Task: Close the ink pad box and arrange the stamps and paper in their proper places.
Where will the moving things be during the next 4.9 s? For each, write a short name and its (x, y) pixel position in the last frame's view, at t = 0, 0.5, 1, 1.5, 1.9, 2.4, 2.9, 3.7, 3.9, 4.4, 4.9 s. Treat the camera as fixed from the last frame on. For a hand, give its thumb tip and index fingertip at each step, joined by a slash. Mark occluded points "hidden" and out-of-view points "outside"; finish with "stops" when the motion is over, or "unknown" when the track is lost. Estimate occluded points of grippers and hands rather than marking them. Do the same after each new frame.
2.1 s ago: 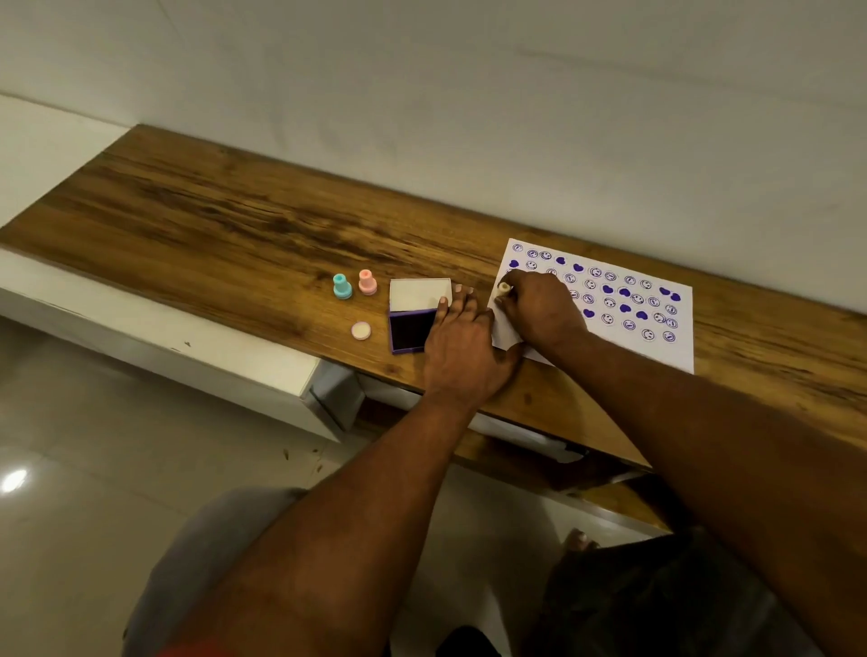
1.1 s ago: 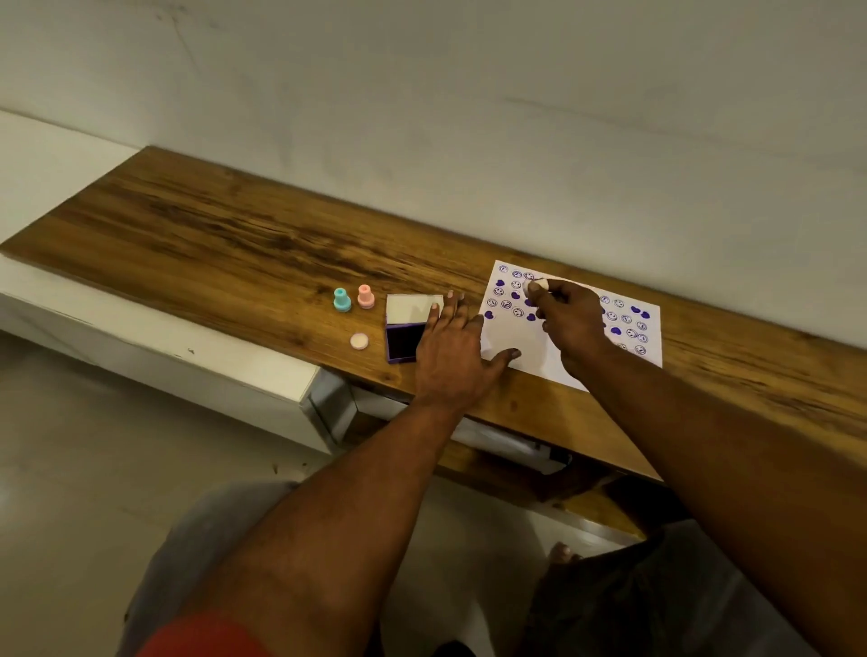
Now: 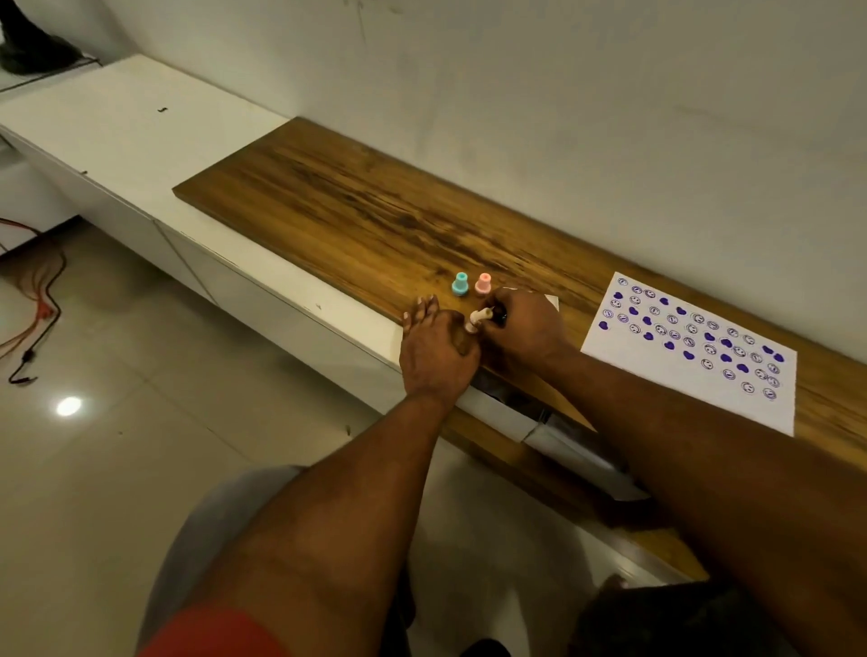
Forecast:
purple ink pad box with white lid: (550, 305) (550, 305) (550, 305) (530, 328) (530, 328) (531, 330) (530, 335) (530, 337) (533, 338) (537, 331) (543, 303)
left hand: (480, 333)/(454, 315) (471, 332)/(453, 319) (514, 347)/(432, 291) (525, 349)/(434, 289) (523, 351)/(432, 289) (525, 350)/(436, 288) (523, 351)/(436, 291) (513, 354)/(436, 293) (514, 355)/(438, 294) (501, 317)/(428, 281) (471, 292)/(418, 273)
right hand: (480, 317)/(485, 304) (462, 323)/(469, 311) (533, 297)/(536, 285) (523, 295)/(533, 287) (535, 296)/(532, 282) (528, 338)/(527, 322) (519, 360)/(519, 334) (520, 357)/(517, 320) (522, 357)/(519, 317) (501, 333)/(557, 305) (516, 331)/(547, 279)

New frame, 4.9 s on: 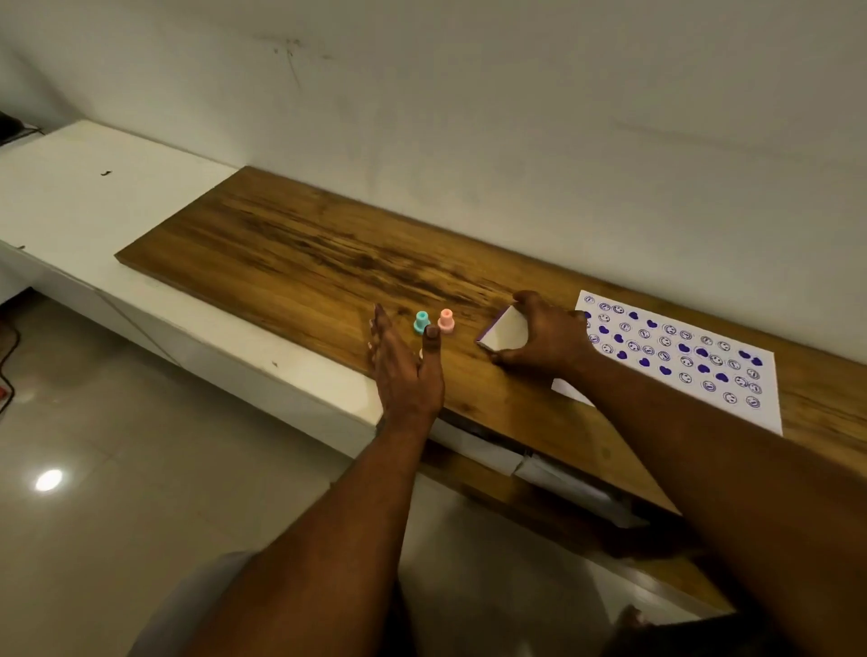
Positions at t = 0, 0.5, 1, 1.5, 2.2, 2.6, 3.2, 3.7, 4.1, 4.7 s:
purple ink pad box with white lid: (507, 331) (532, 287) (535, 283) (540, 280) (531, 284) stops
pink stamp: (446, 321) (446, 321) (446, 321) (446, 321) (457, 287) (504, 252) stops
teal stamp: (421, 322) (421, 322) (421, 322) (421, 322) (421, 322) (421, 322) (421, 322) (422, 314) (495, 267) (494, 268)
left hand: (431, 326)/(378, 307) (459, 329)/(397, 307) (463, 326)/(400, 302) (470, 324)/(404, 298) (464, 327)/(398, 300) (465, 323)/(399, 297) (463, 324)/(398, 297) stops
right hand: (488, 357)/(515, 298) (520, 310)/(535, 254) (525, 307)/(537, 249) (517, 290)/(534, 232) (452, 288)/(459, 278) (501, 249)/(513, 248) (501, 239)/(516, 225) (427, 317)/(420, 302) (491, 269)/(507, 265) (480, 274)/(494, 263)

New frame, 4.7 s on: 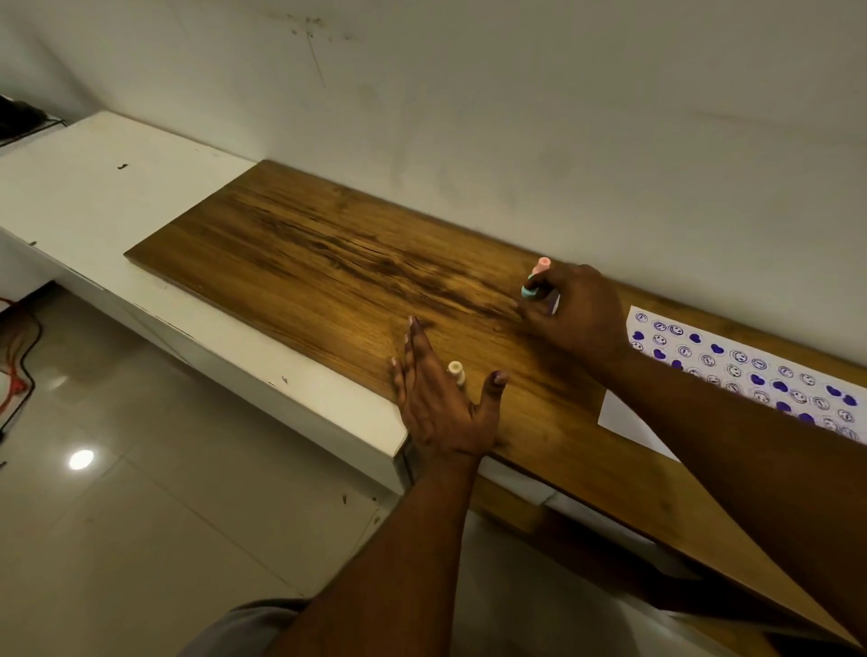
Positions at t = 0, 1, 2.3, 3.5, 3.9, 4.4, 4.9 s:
white stamp: (457, 373) (518, 307) stops
white paper with purple stamp prints: (738, 381) (738, 381) (738, 381) (756, 423) (756, 426) (697, 427) (697, 427)
left hand: (496, 361)/(413, 320) (497, 364)/(411, 323) (481, 365)/(401, 328) (665, 458)/(614, 405) (672, 452)/(634, 379) (697, 413)/(655, 349) outside/(765, 258)
right hand: (515, 297)/(529, 283) (508, 309)/(538, 310) (546, 333)/(591, 276) (798, 478)/(840, 434) (847, 453)/outside (719, 408)/(766, 378) (849, 428)/outside

